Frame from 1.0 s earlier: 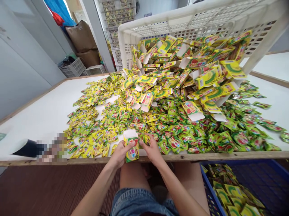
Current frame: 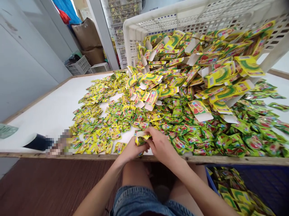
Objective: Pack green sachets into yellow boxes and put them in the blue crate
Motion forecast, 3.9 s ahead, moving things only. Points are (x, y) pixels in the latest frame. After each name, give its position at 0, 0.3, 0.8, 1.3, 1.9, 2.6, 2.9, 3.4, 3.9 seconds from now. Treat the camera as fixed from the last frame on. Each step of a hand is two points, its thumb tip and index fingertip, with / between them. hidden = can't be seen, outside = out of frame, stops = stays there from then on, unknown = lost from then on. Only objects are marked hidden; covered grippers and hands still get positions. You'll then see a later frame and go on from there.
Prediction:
yellow box: (141, 142) (145, 140) (145, 140) (145, 142) (146, 144) (146, 144) (146, 144) hidden hidden
left hand: (148, 146)/(149, 144) (151, 145)/(152, 142) (151, 145)/(155, 139) (151, 139)/(149, 132) (144, 139)/(144, 135) (144, 138)/(144, 136) (144, 142)/(144, 136) (131, 126)/(130, 122) (151, 104)/(151, 99)
right hand: (148, 138)/(144, 134) (152, 139)/(148, 138) (148, 139)/(148, 142) (152, 137)/(151, 133) (150, 137)/(148, 134) (149, 137)/(147, 137) (153, 142)/(148, 139) (263, 185)/(262, 177) (180, 148)/(177, 145)

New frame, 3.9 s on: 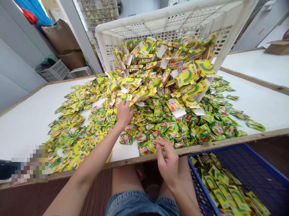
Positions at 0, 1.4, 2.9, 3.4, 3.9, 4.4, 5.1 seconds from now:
yellow box: (134, 100) (95, 156) (114, 155) (121, 153) (123, 146) (127, 146) (125, 150)
bunch of green sachets: hidden (123, 140) (129, 142) (123, 138) (123, 139) hidden hidden
left hand: (132, 107)/(132, 102) (102, 154)/(102, 147) (120, 150)/(122, 145) (132, 148)/(130, 146) (131, 146)/(130, 143) (126, 144)/(121, 138) (123, 145)/(125, 143)
right hand: (159, 146)/(156, 143) (126, 140)/(127, 138) (129, 140)/(130, 139) (127, 137)/(126, 138) (124, 139)/(125, 139) (131, 142)/(133, 137) (128, 144)/(126, 142)

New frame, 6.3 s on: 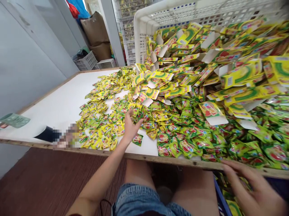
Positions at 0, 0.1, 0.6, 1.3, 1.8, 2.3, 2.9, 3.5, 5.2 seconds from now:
yellow box: (144, 99) (144, 99) (143, 95) (142, 95) (144, 140) (146, 140) (149, 141) (147, 143) hidden
bunch of green sachets: hidden hidden hidden (151, 125) (159, 125) (148, 132) hidden hidden hidden
left hand: (142, 121)/(134, 111) (142, 114)/(131, 103) (145, 101)/(147, 94) (143, 100)/(145, 97) (152, 141)/(150, 140) (153, 144)/(152, 142) (155, 144)/(155, 136) (145, 137)/(147, 138) (130, 97)/(127, 97)

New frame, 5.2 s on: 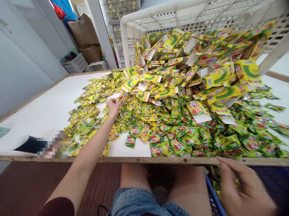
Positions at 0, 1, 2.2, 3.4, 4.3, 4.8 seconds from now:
yellow box: (122, 98) (130, 142) (136, 138) (142, 138) (150, 138) (152, 142)
bunch of green sachets: hidden (146, 134) (150, 137) (161, 131) (157, 134) (152, 135)
left hand: (121, 100)/(118, 100) (133, 142)/(134, 142) (139, 141)/(143, 138) (147, 143)/(147, 141) (161, 147)/(156, 145) unknown
right hand: (222, 168)/(221, 159) (145, 132)/(146, 132) (148, 139)/(149, 134) (157, 135)/(159, 128) (159, 141)/(162, 136) (152, 136)/(153, 131)

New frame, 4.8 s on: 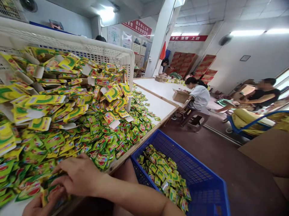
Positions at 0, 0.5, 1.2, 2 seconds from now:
yellow box: (52, 193) (48, 196) (33, 214) (34, 214)
right hand: (55, 182)/(56, 173) (60, 189)/(60, 177) (39, 199)/(33, 198) (38, 195)/(36, 197)

